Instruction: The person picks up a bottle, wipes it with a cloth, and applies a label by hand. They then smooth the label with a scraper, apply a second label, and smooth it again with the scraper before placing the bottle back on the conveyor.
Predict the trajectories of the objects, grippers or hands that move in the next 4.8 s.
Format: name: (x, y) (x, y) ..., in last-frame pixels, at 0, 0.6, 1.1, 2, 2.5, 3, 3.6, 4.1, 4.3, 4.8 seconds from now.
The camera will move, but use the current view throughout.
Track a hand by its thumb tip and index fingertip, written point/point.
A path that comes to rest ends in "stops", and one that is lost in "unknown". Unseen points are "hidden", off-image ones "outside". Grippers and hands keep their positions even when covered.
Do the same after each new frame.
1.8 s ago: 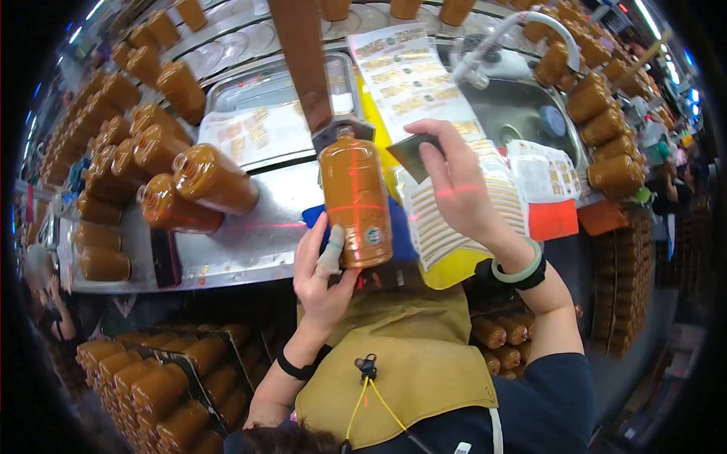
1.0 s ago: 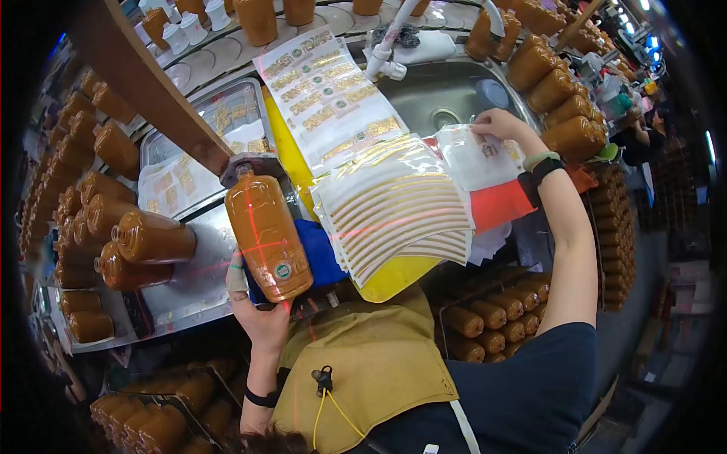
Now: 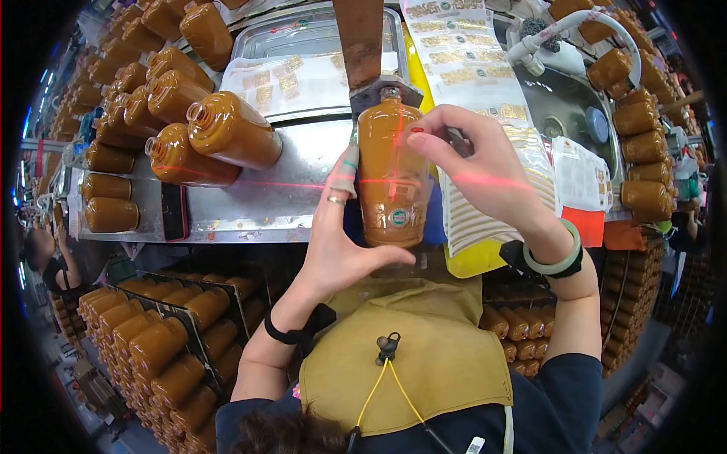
amber glazed bottle: (393, 173) (392, 169) (391, 167) (392, 168) (392, 168) (392, 163) (391, 156) (392, 160) stops
dark flat scraper: (457, 141) (443, 127) (444, 127) (451, 154) (450, 154) (447, 128) (446, 123) (435, 85) (410, 61) (456, 128)
long gold decal label with red logo: (407, 168) (397, 159) stops
left hand: (407, 240)/(360, 149) (402, 183)/(367, 132) (402, 181)/(368, 132) (390, 148)/(364, 115) (390, 148)/(363, 115) (388, 132)/(365, 106) (387, 119)/(371, 99) (360, 113)/(370, 103) (349, 111)/(370, 101) (373, 142)/(361, 113)
right hand: (414, 140)/(415, 139) (405, 125)/(406, 124) (403, 124)/(404, 121) (408, 148)/(419, 113) (405, 153)/(418, 114) (405, 121)/(410, 108) (402, 117)/(407, 108) (439, 82)/(430, 61) (429, 79)/(408, 64) (420, 130)/(426, 107)

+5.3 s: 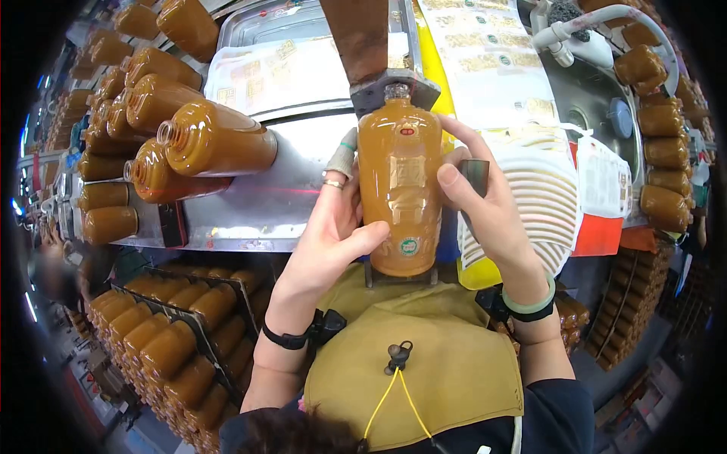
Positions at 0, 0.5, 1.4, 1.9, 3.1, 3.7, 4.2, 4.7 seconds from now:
dark flat scraper: (473, 179) (482, 189) (479, 197) (470, 163) (471, 188) (481, 148) (484, 117) (485, 74)
left hand: (395, 225)/(365, 135) (393, 225)/(395, 180) (399, 228)/(393, 171) (396, 161)/(361, 106) (402, 206)/(364, 133) (404, 207)/(363, 129) (252, 197)/(308, 140) (428, 240)/(407, 165)
right hand: (434, 174)/(438, 128) (447, 182)/(449, 135) (454, 218)/(437, 196) (423, 155)/(441, 150) (430, 199)/(442, 170) (486, 148)/(499, 115) (393, 290)/(374, 287) (483, 74)/(488, 40)

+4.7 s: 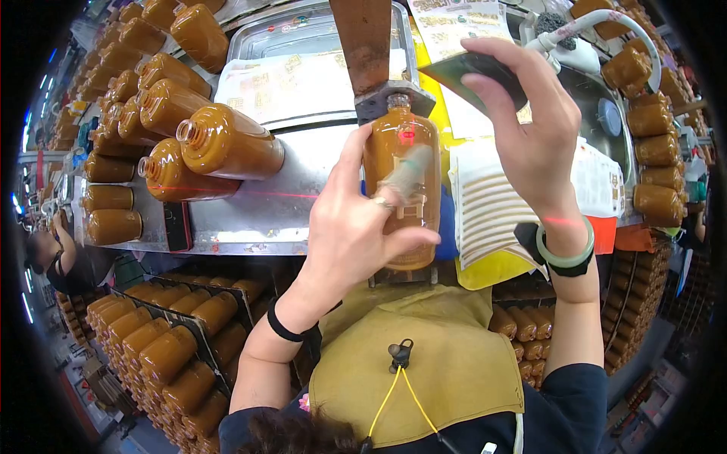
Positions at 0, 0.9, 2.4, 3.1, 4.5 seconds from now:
dark flat scraper: (471, 79) hidden (485, 159) (442, 121) hidden
left hand: (428, 235)/(407, 165) (274, 221)/(332, 145) (454, 270)/(413, 195) (426, 241)/(373, 184) (401, 248)/(364, 188)
right hand: (470, 80)/(473, 50) (393, 202)/(383, 184) (488, 156)/(503, 136) (464, 132)/(466, 97) (423, 225)/(408, 221)

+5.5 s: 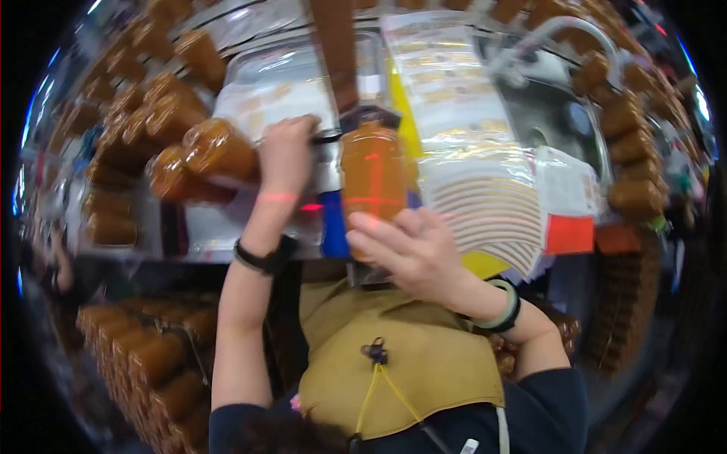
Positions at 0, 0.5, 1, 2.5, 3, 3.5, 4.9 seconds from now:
amber glazed bottle: (374, 185) (387, 208) (392, 197) (372, 191) stops
dark flat scraper: hidden hidden hidden (418, 163) (419, 154) (426, 159) (394, 242)
square gold decal label: hidden (373, 188) hidden (371, 176) (374, 170) stops
left hand: (302, 132)/(313, 125) (357, 218)/(359, 186) (377, 254)/(351, 196) (383, 210)/(360, 164) (381, 203)/(358, 164) (315, 174)/(332, 156) (361, 191)/(351, 170)
right hand: (377, 258)/(369, 238) (398, 184)/(392, 194) (495, 91)/(498, 97) (386, 169)/(391, 160) (374, 162)/(397, 149) (387, 147)/(402, 150) (395, 230)/(394, 212)

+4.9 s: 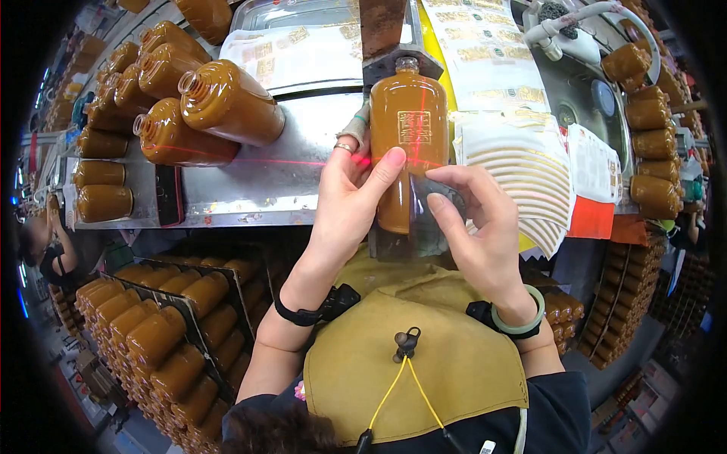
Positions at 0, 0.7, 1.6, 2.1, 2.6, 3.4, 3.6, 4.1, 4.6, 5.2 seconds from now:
dark flat scraper: (434, 213) (466, 184) (469, 131) (470, 132) (469, 133) (471, 149) (471, 147) (468, 122) (437, 186) (461, 83)
left hand: (400, 150)/(383, 124) (368, 132)/(373, 117) (417, 151)/(382, 96) (418, 153)/(381, 99) (402, 147)/(382, 97) (404, 125)/(383, 92) (403, 120)/(376, 87) (400, 113)/(377, 83) (333, 104)/(363, 93) (294, 121)/(340, 124)
right hand: (435, 200)/(437, 178) (481, 169)/(472, 151) (421, 125)/(440, 124) (422, 125)/(439, 119) (423, 125)/(438, 122) (422, 156)/(444, 131) (423, 152)/(443, 130) (428, 111)/(439, 112) (447, 228)/(429, 220) (459, 100)/(452, 76)

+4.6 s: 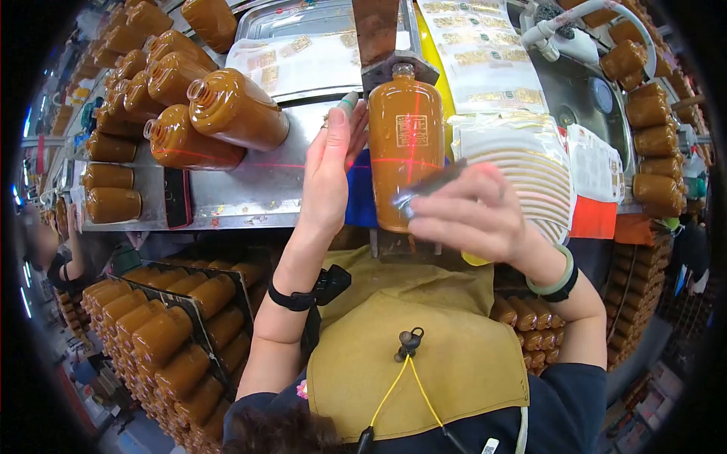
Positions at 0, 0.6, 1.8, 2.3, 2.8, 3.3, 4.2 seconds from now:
amber glazed bottle: (407, 152) (405, 154) (412, 156) (88, 185) (117, 148) stops
dark flat scraper: (432, 185) (453, 85) (499, 48) (555, 107) (542, 173) (500, 166) (497, 194)
left hand: (332, 109)/(362, 98) (296, 126)/(340, 128) (438, 154)/(397, 128) (89, 172)/(78, 184) (121, 128)/(106, 157) (126, 165)/(145, 111) (154, 87)/(131, 86)
right hand: (443, 225)/(424, 217) (452, 102)/(444, 79) (502, 50)/(518, 19) (559, 106)/(570, 81) (557, 167)/(563, 146) (520, 159)/(512, 132) (517, 182)/(504, 162)

